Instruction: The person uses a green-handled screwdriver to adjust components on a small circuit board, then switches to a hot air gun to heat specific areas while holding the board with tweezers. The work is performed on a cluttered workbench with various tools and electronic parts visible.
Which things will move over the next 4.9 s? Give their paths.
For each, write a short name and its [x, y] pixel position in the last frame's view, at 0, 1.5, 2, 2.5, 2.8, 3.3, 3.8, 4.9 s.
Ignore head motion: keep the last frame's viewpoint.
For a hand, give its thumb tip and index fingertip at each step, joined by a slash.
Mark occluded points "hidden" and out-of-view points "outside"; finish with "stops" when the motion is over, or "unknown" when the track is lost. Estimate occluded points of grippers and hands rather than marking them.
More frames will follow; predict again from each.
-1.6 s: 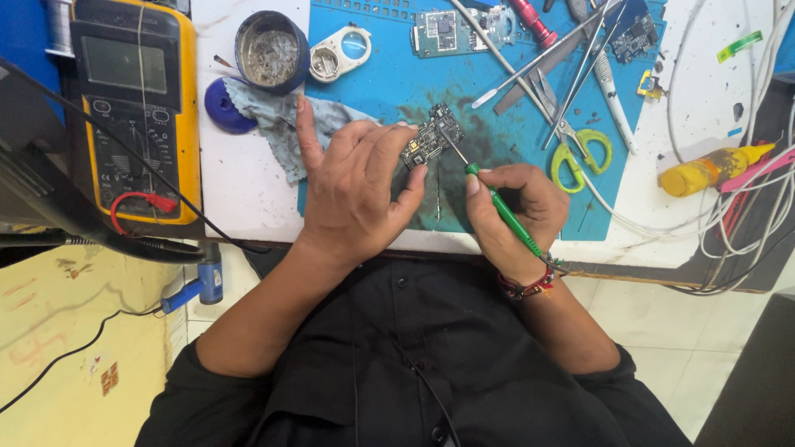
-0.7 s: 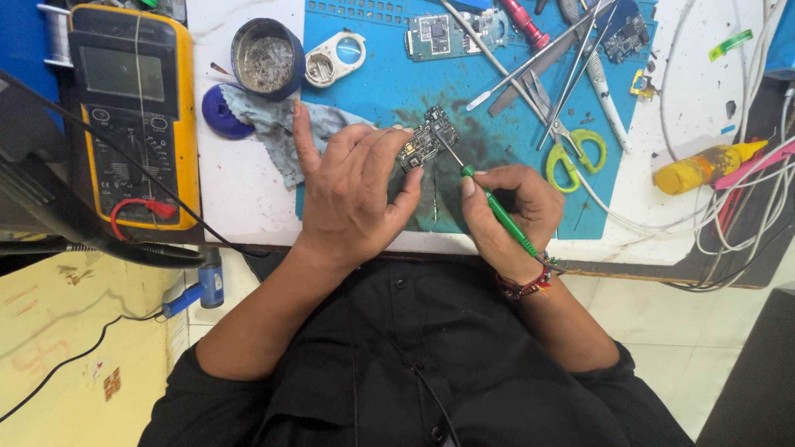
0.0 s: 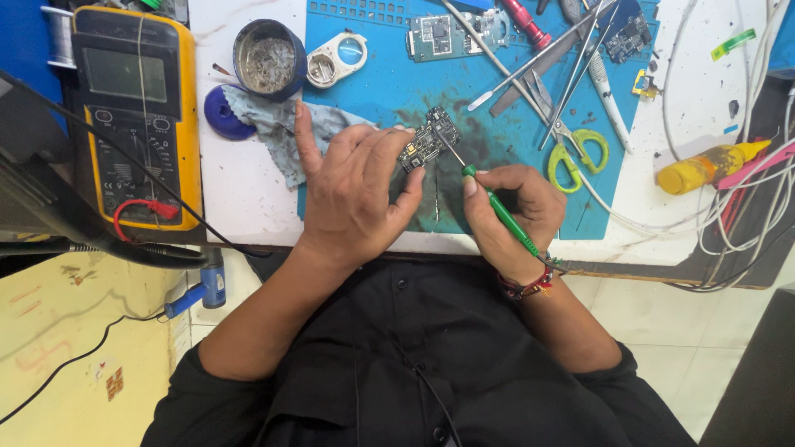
left hand: [420, 170]/[407, 132] [436, 157]/[418, 121] stops

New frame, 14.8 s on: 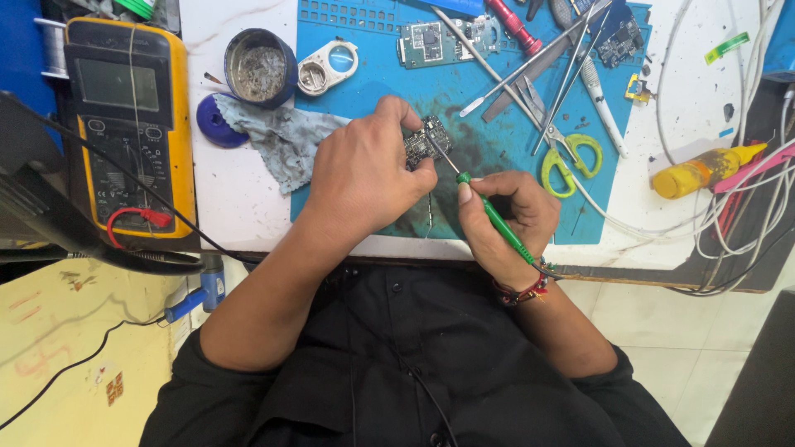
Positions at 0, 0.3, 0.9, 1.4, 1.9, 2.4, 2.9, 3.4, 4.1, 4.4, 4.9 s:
green-handled soldering iron: [489, 209] [489, 208] [489, 209] [489, 210] [494, 207] [500, 205] [495, 208] [495, 207] [497, 207] [493, 211] [532, 222]
right hand: [468, 188]/[479, 185] [467, 187]/[479, 184] [467, 188]/[478, 187] [467, 187]/[478, 187] [471, 185]/[484, 183] [480, 186]/[490, 180] [474, 188]/[485, 185] [474, 187]/[485, 184] [474, 187]/[486, 184] [473, 188]/[484, 187] [513, 202]/[526, 201]

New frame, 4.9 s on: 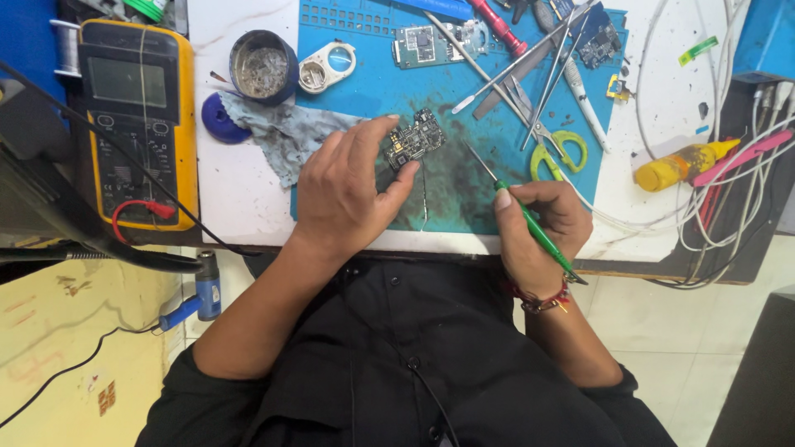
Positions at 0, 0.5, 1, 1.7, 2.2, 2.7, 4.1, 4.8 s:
green-handled soldering iron: [523, 214] [556, 243] [615, 214] [503, 192] [502, 182] [506, 183] outside outside
small black circuit board: [415, 139] [414, 139] [414, 139] [416, 143] [410, 157] [412, 156] [412, 140] [440, 136]
left hand: [412, 167]/[390, 120] [388, 157]/[387, 120] [405, 173]/[386, 119] [406, 173]/[395, 120] [419, 203]/[394, 132] [410, 192]/[412, 111] [421, 177]/[386, 106] [444, 172]/[419, 97]
right hand: [504, 195]/[516, 194] [532, 216]/[540, 218] [610, 195]/[614, 188] [482, 182]/[486, 162] [471, 180]/[489, 152] [476, 179]/[493, 155] outside outside

